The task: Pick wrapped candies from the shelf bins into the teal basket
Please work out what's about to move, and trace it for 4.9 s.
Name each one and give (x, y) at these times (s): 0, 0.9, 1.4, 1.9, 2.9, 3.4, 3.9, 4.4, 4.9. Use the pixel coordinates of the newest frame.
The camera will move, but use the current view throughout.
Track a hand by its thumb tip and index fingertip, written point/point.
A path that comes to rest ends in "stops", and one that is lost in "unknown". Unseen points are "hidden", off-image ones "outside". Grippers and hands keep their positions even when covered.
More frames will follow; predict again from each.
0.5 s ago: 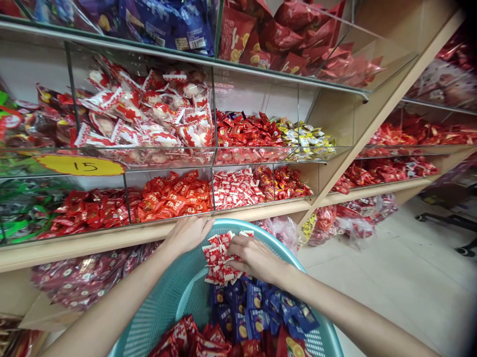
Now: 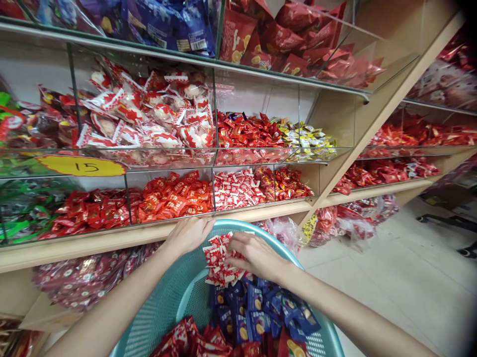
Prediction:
red and white wrapped candy: hidden hidden hidden hidden (230, 193) (241, 244) (242, 244) (242, 242) hidden
right hand: (228, 262)/(230, 254) (229, 197)/(226, 199) (226, 198)/(226, 201) (235, 185)/(235, 186) (228, 196)/(230, 191) (240, 249)/(248, 252) (239, 246)/(245, 255) (239, 247)/(243, 245) (247, 207)/(246, 209)

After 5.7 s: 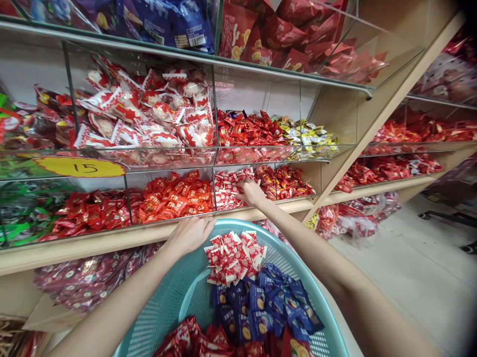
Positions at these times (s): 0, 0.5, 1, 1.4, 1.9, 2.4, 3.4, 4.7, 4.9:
red and white wrapped candy: hidden (240, 182) (242, 209) (240, 245) (241, 249) hidden hidden hidden hidden
red and white wrapped candy: hidden hidden hidden hidden hidden hidden (247, 179) (235, 239) (238, 235)
right hand: (236, 194)/(236, 185) (239, 189)/(237, 187) (250, 204)/(248, 209) (244, 246)/(243, 247) (245, 255)/(244, 254) (249, 189)/(249, 186) (240, 189)/(245, 186) (239, 240)/(240, 246) (241, 235)/(241, 239)

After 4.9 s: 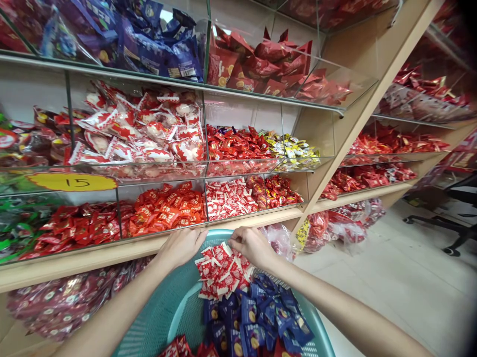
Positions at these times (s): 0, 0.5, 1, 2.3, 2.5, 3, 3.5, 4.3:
right hand: (233, 245)/(233, 249) (238, 187)/(236, 186) (233, 186)/(231, 185) (243, 233)/(244, 237) (243, 237)/(244, 241) (241, 239)/(242, 242) (240, 229)/(239, 233) (234, 187)/(231, 183)

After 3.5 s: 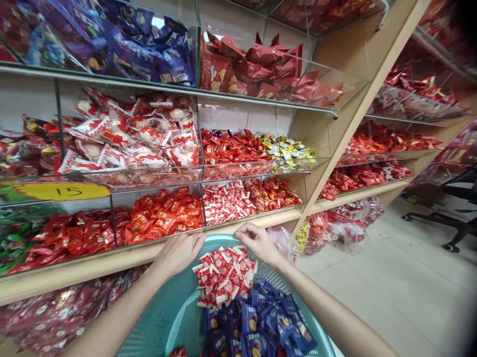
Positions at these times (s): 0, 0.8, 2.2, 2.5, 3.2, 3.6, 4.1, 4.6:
right hand: (238, 234)/(238, 238) (232, 191)/(228, 187) (237, 242)/(237, 246) (241, 233)/(240, 238) (249, 200)/(246, 198) (243, 198)/(244, 198) (246, 196)/(246, 197) (260, 247)/(260, 252)

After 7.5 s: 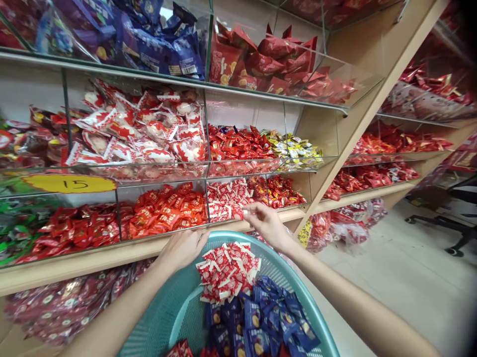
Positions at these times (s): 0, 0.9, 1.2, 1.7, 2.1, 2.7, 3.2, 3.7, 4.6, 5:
red and white wrapped candy: (238, 212) (246, 247) hidden hidden hidden hidden hidden hidden hidden hidden
red and white wrapped candy: hidden hidden hidden hidden (228, 192) (235, 236) (237, 238) (233, 241) stops
red and white wrapped candy: hidden hidden hidden hidden hidden hidden hidden hidden (231, 191) (240, 212)
right hand: (245, 213)/(242, 210) (251, 244)/(248, 240) (229, 206)/(229, 204) (220, 198)/(221, 197) (228, 192)/(229, 192) (246, 233)/(246, 238) (245, 237)/(248, 242) (243, 207)/(242, 210) (230, 195)/(232, 194) (242, 213)/(244, 218)

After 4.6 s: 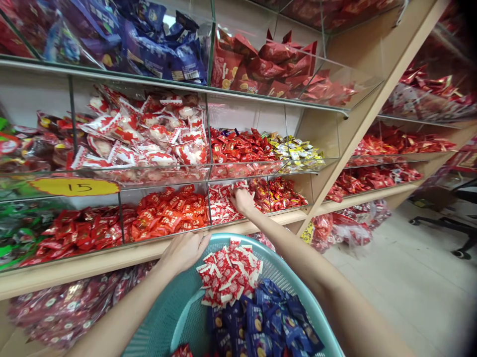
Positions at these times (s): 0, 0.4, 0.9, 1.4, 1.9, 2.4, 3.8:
red and white wrapped candy: (233, 193) (242, 215) (243, 276) (242, 268) (241, 275) hidden hidden
right hand: (231, 197)/(233, 197) (244, 215)/(246, 220) (248, 273)/(250, 278) (242, 264)/(246, 269) (243, 273)/(244, 276) (249, 234)/(250, 237) (237, 194)/(236, 196)

